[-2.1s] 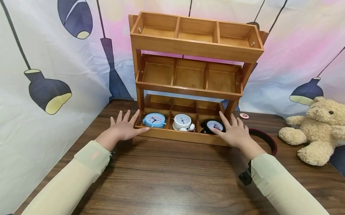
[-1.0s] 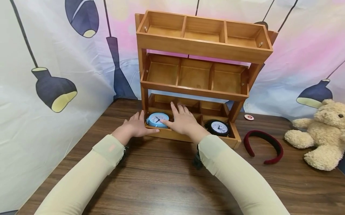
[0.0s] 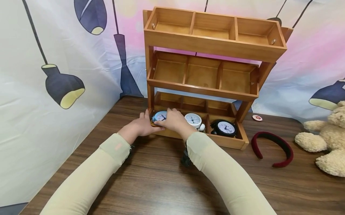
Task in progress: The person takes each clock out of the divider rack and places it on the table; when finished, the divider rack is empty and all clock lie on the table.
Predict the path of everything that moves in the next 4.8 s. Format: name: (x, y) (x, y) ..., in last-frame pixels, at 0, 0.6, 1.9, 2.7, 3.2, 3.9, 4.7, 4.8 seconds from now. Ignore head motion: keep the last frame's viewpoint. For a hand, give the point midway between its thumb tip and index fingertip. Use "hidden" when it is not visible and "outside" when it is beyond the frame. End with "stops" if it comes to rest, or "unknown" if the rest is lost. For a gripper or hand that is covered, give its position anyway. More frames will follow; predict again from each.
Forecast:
light blue alarm clock: (162, 118) (162, 118) (165, 113) (168, 114) (167, 129) (166, 144) (158, 153) (158, 153)
right hand: (157, 115) (157, 117) (160, 107) (163, 107) (161, 122) (159, 138) (150, 149) (149, 149)

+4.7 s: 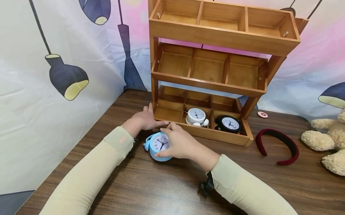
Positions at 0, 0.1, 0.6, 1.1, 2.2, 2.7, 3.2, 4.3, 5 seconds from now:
white twin-bell alarm clock: (196, 116) (196, 116) (196, 116) (196, 116) (196, 116) (196, 116) (196, 116) (199, 107) (199, 122)
right hand: (153, 142) (152, 142) (150, 145) (152, 138) (190, 112) (192, 113) (191, 113) (196, 101) (193, 118)

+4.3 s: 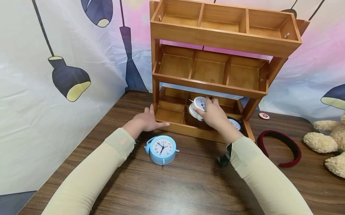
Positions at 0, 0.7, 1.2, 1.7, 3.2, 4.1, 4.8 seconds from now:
white twin-bell alarm clock: (200, 108) (200, 124) (202, 136) (202, 146) (202, 149) stops
right hand: (197, 102) (194, 119) (197, 134) (197, 145) (196, 145) (226, 120) (225, 126)

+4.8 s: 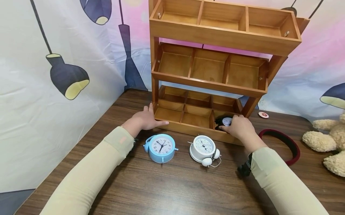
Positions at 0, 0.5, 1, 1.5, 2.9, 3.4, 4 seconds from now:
black twin-bell alarm clock: (228, 123) (228, 123) (229, 121) (231, 119) (249, 144) (257, 155) (260, 161)
right hand: (224, 124) (224, 125) (225, 122) (227, 115) (239, 138) (246, 151) (248, 156)

